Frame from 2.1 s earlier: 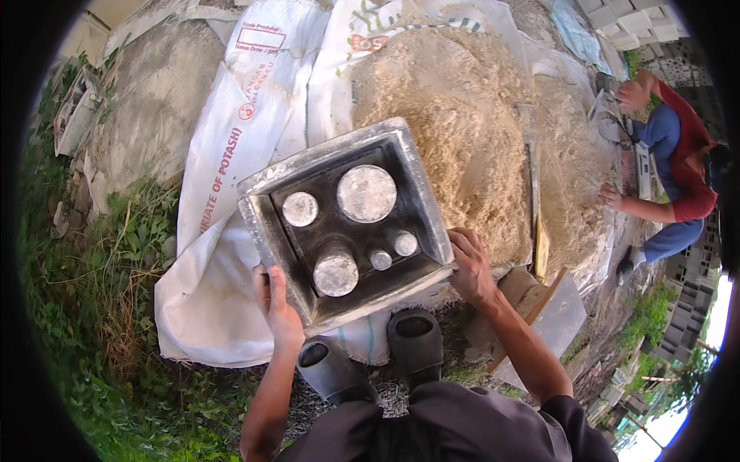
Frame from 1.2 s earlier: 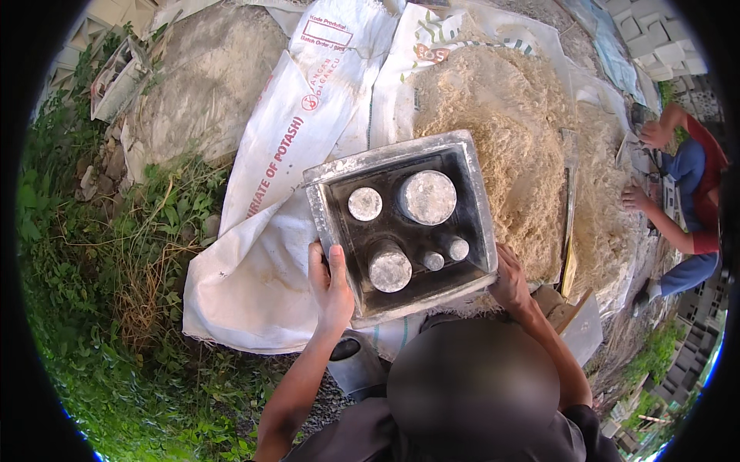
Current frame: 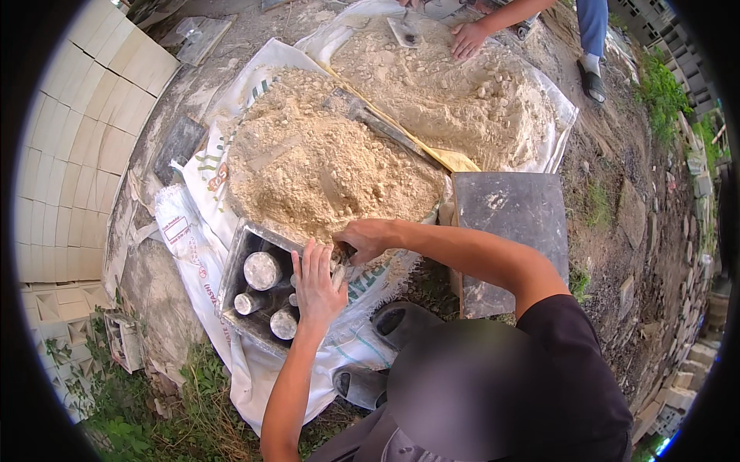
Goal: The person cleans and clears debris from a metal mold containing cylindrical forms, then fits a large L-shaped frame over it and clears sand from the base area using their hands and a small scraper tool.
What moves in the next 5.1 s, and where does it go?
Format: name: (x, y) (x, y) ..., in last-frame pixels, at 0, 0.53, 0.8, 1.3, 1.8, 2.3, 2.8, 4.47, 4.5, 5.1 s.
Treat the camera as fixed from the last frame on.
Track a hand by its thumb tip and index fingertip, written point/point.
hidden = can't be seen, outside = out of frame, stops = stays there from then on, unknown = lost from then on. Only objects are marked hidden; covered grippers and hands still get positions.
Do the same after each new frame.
square metal mold with cylinders: (277, 289) (278, 291) (280, 289) (278, 290) (279, 290) (280, 289) (281, 290) (269, 304) (269, 304) (281, 288)
left hand: (340, 282)/(328, 250) (341, 279)/(331, 256) (345, 276)/(334, 255) (348, 269)/(335, 258) (344, 286)/(333, 258) (342, 286)/(334, 256) (342, 286)/(333, 256) (254, 313)/(255, 305) (257, 313)/(258, 306) (275, 313)/(269, 315)
right hand: (353, 263)/(346, 250) (349, 269)/(353, 251) (351, 267)/(353, 251) (358, 281)/(357, 270) (356, 263)/(359, 269) (355, 264)/(360, 266) (358, 253)/(351, 272) (244, 281)/(242, 269) (235, 290)/(229, 274) (257, 307)/(230, 283)

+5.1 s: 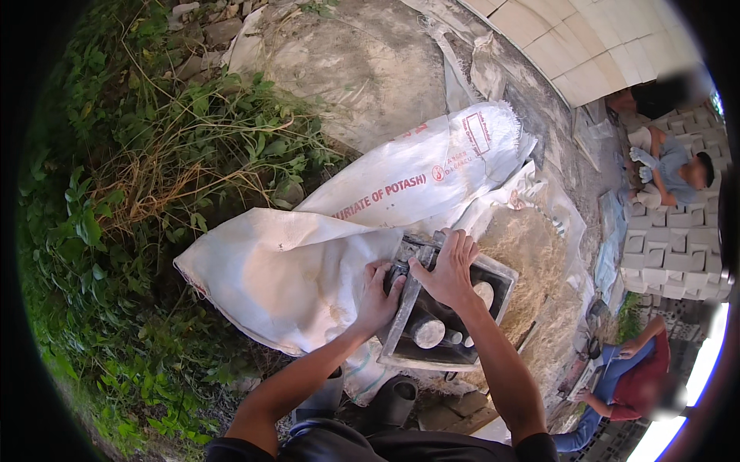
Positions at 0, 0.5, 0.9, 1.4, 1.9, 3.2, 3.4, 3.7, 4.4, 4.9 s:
metal clamp screw with loop handle: (399, 268) (392, 214) (383, 219) (397, 211) (374, 235) (381, 237) (383, 235) (375, 235) (381, 235) (383, 226)
left hand: (399, 277)/(390, 263) (380, 202)/(377, 195) (407, 242)/(401, 231) (404, 229)/(405, 224) (361, 230)/(368, 216) (362, 243)/(371, 224) (373, 239)/(391, 225) (366, 255)/(387, 233) (360, 241)/(376, 232) (376, 225)/(384, 211)

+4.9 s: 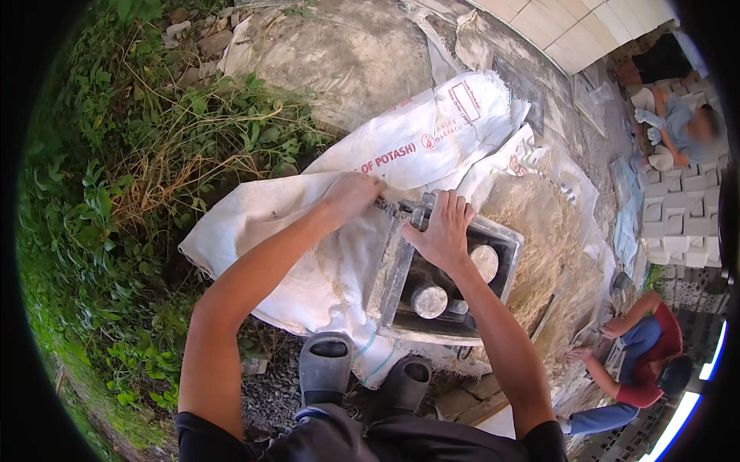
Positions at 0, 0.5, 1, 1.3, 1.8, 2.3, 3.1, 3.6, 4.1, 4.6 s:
metal clamp screw with loop handle: (379, 201) (377, 190) (395, 181) (379, 188) (398, 178) (416, 185) (412, 191) (403, 191) (393, 186) (403, 187)
left hand: (372, 200)/(379, 187) (400, 216)/(398, 216) (406, 210)/(406, 204) (396, 206)/(395, 201) (402, 202)/(402, 198) (403, 192)/(410, 201) (398, 200)/(400, 215) (394, 191)/(398, 197) (387, 185)/(392, 192) (393, 182)/(401, 197)
right hand: (404, 226)/(437, 199) (405, 227)/(437, 200) (406, 227)/(439, 200) (422, 210)/(436, 195) (434, 204)/(436, 197) (442, 168)/(446, 165) (417, 165)/(408, 171) (408, 168)/(403, 174) (395, 166)/(400, 167) (398, 172)/(411, 179)

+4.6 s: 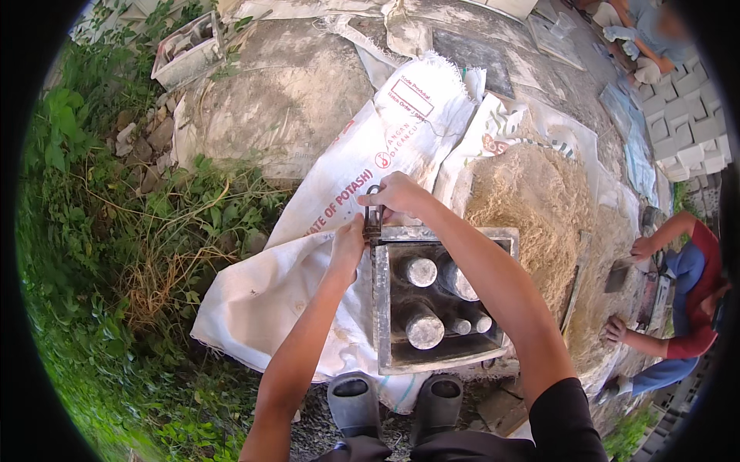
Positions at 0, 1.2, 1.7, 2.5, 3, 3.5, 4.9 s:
metal clamp screw with loop handle: (373, 214) (362, 221) (365, 218) (362, 217) (363, 226) (357, 213) (382, 198)
left hand: (361, 213)/(376, 224) (358, 219)/(373, 225) (359, 217)/(372, 221) (362, 214)/(377, 215) (362, 221)/(366, 230) (376, 219)/(366, 221) (378, 191)/(378, 196)
right hand: (361, 202)/(381, 201) (361, 203)/(353, 204) (354, 198)/(353, 199) (367, 198)/(361, 204) (355, 201)/(368, 201) (356, 192)/(364, 195) (390, 170)/(385, 182)

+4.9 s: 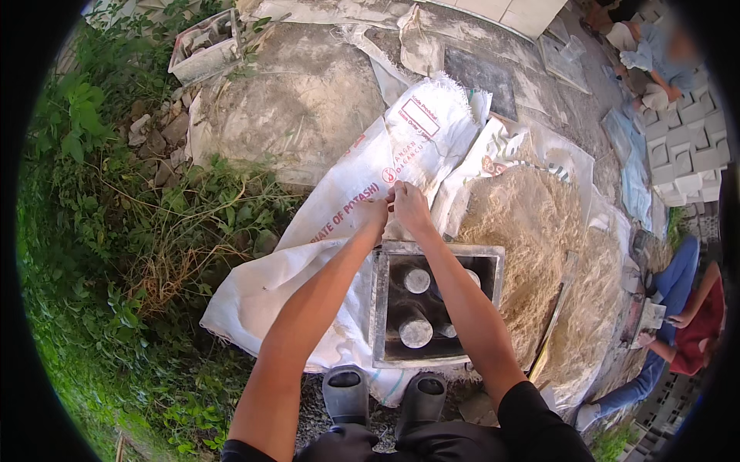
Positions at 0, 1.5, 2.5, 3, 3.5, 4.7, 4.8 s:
white woven potash sack: (330, 237) (330, 237) (344, 215) stops
metal clamp screw with loop handle: (387, 208) (367, 223) (375, 224) (378, 229) (357, 233) (354, 208) (358, 210)
left hand: (384, 201)/(383, 206) (360, 233)/(359, 230) (323, 190)/(329, 167) (353, 189)/(345, 188) (339, 214)/(359, 212) (370, 177)/(364, 187) (425, 211)/(411, 200)
right hand: (396, 183)/(391, 194) (359, 197)/(366, 202) (368, 201)/(364, 205) (370, 209)/(365, 212) (360, 209)/(363, 208) (479, 220)/(474, 212) (521, 286)/(518, 282)

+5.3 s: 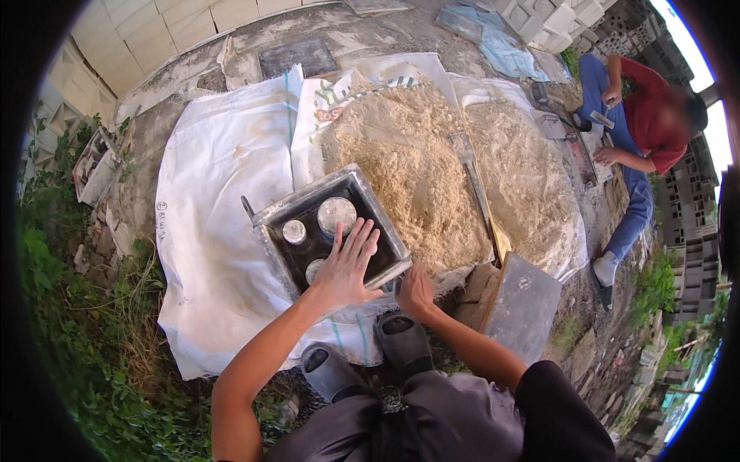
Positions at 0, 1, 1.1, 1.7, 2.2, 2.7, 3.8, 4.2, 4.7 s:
long-handled metal scraper: (473, 182) (473, 182) (473, 182) (473, 182) (473, 182) (474, 168) (281, 106) (224, 140) (225, 152)
left hand: (381, 293)/(374, 231) (275, 242)/(253, 233) (255, 241)/(256, 239) (271, 245)/(271, 248) (272, 248)/(257, 246) (273, 220)/(253, 205) (229, 192)/(234, 177) (244, 198)/(241, 192) (253, 201)/(248, 199)
right hand: (401, 280)/(412, 264) (402, 273)/(406, 250) (408, 254)/(407, 242) (381, 205)/(381, 211) (378, 206)/(379, 220) (471, 194)/(478, 182) (271, 110)/(271, 115) (217, 162)/(227, 164) (213, 170)/(220, 161)

